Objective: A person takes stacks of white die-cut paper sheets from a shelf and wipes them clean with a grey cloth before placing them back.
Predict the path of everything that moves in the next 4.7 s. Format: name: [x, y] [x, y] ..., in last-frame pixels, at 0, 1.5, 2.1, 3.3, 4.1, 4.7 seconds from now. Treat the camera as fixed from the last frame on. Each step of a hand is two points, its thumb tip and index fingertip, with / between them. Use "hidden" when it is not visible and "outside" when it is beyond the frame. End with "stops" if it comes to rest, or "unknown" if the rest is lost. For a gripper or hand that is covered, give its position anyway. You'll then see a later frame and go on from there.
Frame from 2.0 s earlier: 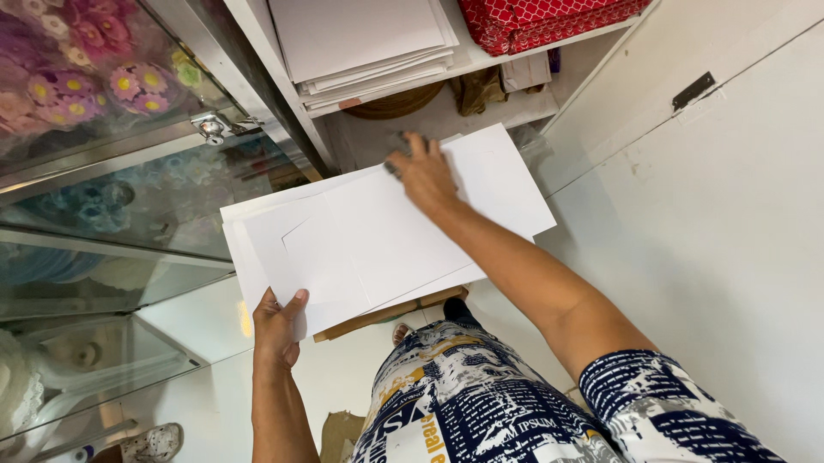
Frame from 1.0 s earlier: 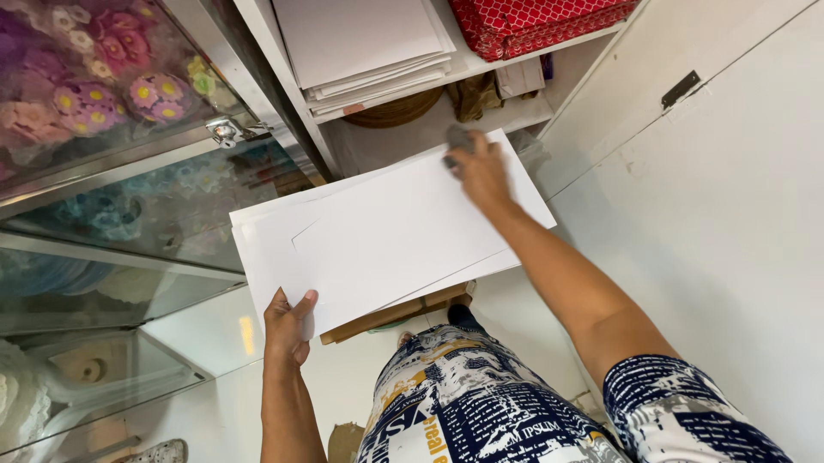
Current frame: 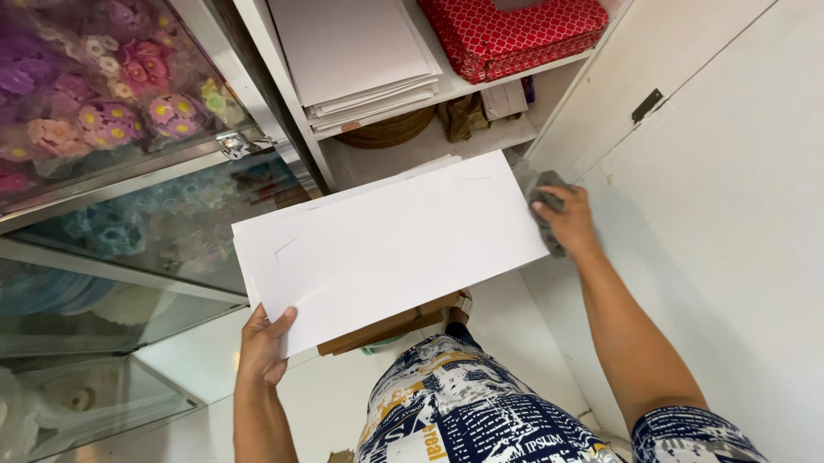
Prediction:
grey cloth: [548, 206] hidden [527, 227] [413, 139] [408, 140] [398, 243]
white die-cut paper sheet: [397, 252] [506, 179] [426, 106] [355, 34] [357, 60] [357, 60]
left hand: [295, 318]/[289, 299] [348, 143]/[355, 105] [356, 130]/[378, 115] [333, 119]/[328, 121] [359, 133]/[347, 134] [351, 286]/[332, 270]
right hand: [535, 208]/[538, 193] [680, 218]/[650, 214] [541, 186]/[522, 187] [395, 92]/[400, 117] [397, 102]/[399, 116] [396, 308]/[387, 264]

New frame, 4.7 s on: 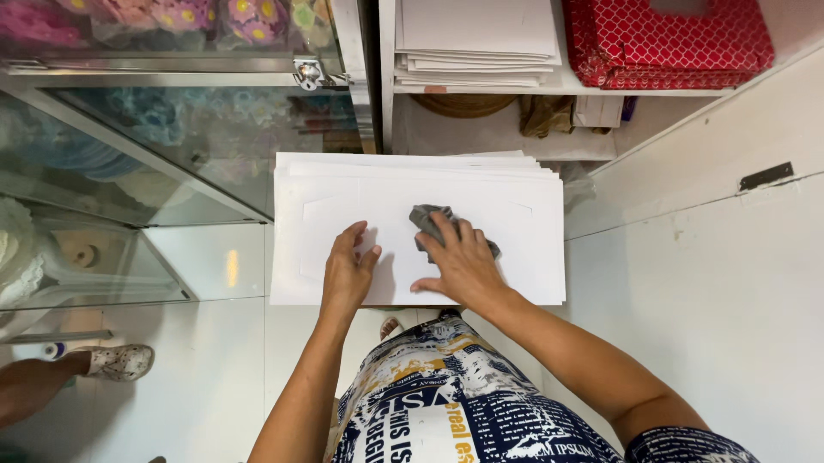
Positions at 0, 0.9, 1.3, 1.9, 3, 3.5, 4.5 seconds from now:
grey cloth: [440, 230] [460, 235] [463, 215] [410, 203] [507, 160] [428, 206] [364, 181]
white die-cut paper sheet: [417, 239] [425, 231] [423, 237] [438, 231] [441, 229] [438, 227] [440, 220]
left hand: [378, 256]/[364, 232] [297, 229]/[262, 211] [311, 250]/[284, 227] [331, 261]/[313, 239] [335, 257]/[325, 242] [335, 246]/[327, 236] [330, 250]/[327, 230]
right hand: [416, 295]/[422, 247] [446, 292]/[443, 256] [454, 244]/[453, 213] [404, 233]/[393, 214] [490, 188]/[491, 166] [421, 242]/[411, 225] [363, 210]/[351, 187]

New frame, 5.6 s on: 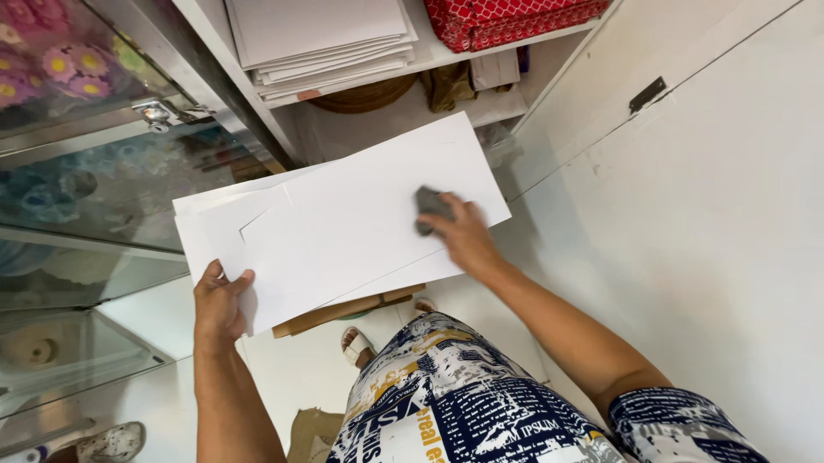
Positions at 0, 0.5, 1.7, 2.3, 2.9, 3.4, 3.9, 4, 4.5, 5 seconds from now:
grey cloth: [433, 210] [394, 253] [415, 131] [225, 227] [365, 150] [454, 133] [295, 264] [286, 289] [384, 244] [512, 189]
right hand: [434, 236]/[418, 225] [409, 281]/[383, 276] [407, 157]/[404, 135] [226, 260]/[206, 231] [359, 176]/[347, 157] [445, 159]/[445, 140] [313, 300]/[281, 298] [312, 315]/[279, 320] [412, 273]/[377, 269] [500, 205]/[497, 184]

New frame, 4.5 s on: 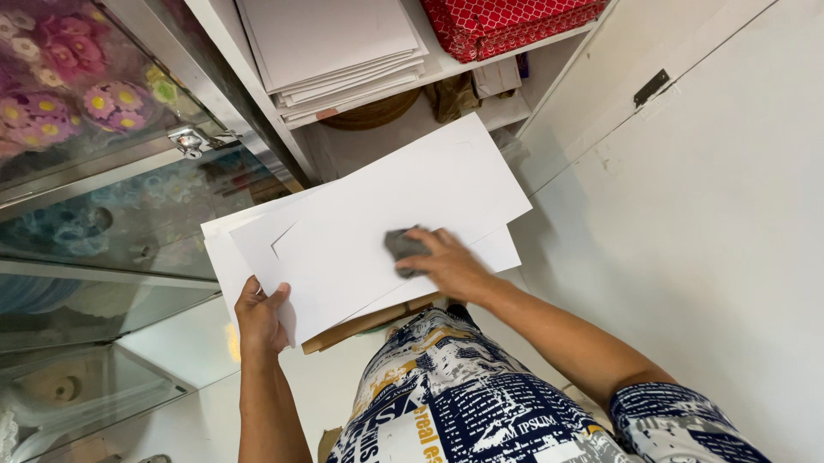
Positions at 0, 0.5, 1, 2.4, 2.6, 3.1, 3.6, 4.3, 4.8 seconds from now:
grey cloth: [408, 251] [528, 189] [576, 232] [612, 235] [563, 230] [477, 228] [442, 230] [405, 233] [402, 237]
white die-cut paper sheet: [384, 231] [381, 233] [411, 209] [468, 113] [443, 91] [388, 75] [345, 50] [323, 11] [319, 2]
left hand: [287, 292]/[278, 278] [284, 292]/[276, 276] [274, 298]/[264, 283] [265, 97]/[318, 79] [302, 122]/[350, 103] [419, 203]/[414, 195] [331, 159]/[333, 160] [311, 120]/[310, 125] [300, 101]/[311, 112]
right hand: [438, 278]/[403, 277] [517, 206]/[513, 185] [569, 200]/[565, 193] [614, 198]/[592, 189] [570, 190]/[551, 190] [476, 193]/[473, 208] [426, 227]/[426, 220] [407, 265]/[395, 242] [408, 266]/[394, 247]

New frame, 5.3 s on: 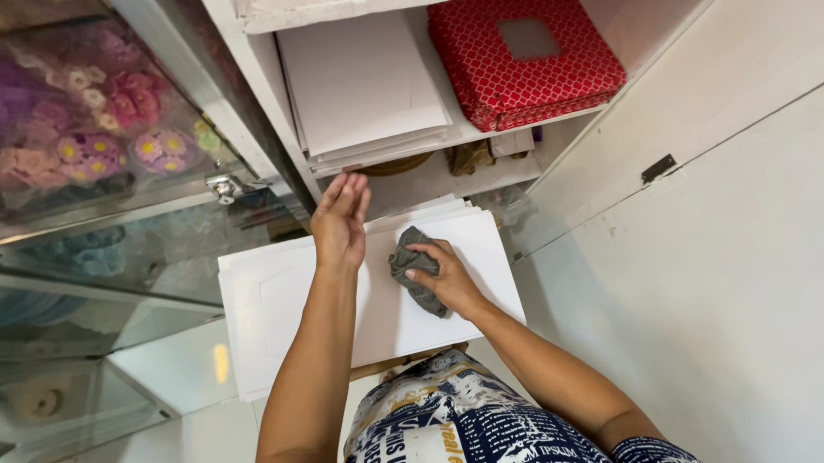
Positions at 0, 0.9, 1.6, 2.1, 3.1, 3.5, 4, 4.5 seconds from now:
grey cloth: [417, 269] [412, 274] [416, 274] [413, 273] [427, 265] [427, 265] [395, 264] [387, 261]
white die-cut paper sheet: [376, 298] [376, 298] [376, 298] [376, 298] [383, 292] [384, 291] [393, 288] [395, 284]
left hand: [349, 193]/[346, 181] [272, 306]/[249, 292] [263, 278]/[239, 261] [265, 285]/[244, 270] [272, 324]/[249, 318] [267, 322]/[241, 312] [271, 321]/[264, 316] [278, 324]/[274, 316]
right hand: [405, 280]/[406, 251] [412, 294]/[405, 269] [415, 295]/[408, 271] [413, 293]/[406, 269] [424, 280]/[420, 257] [424, 280]/[420, 257] [395, 298]/[387, 275] [391, 291]/[378, 259]

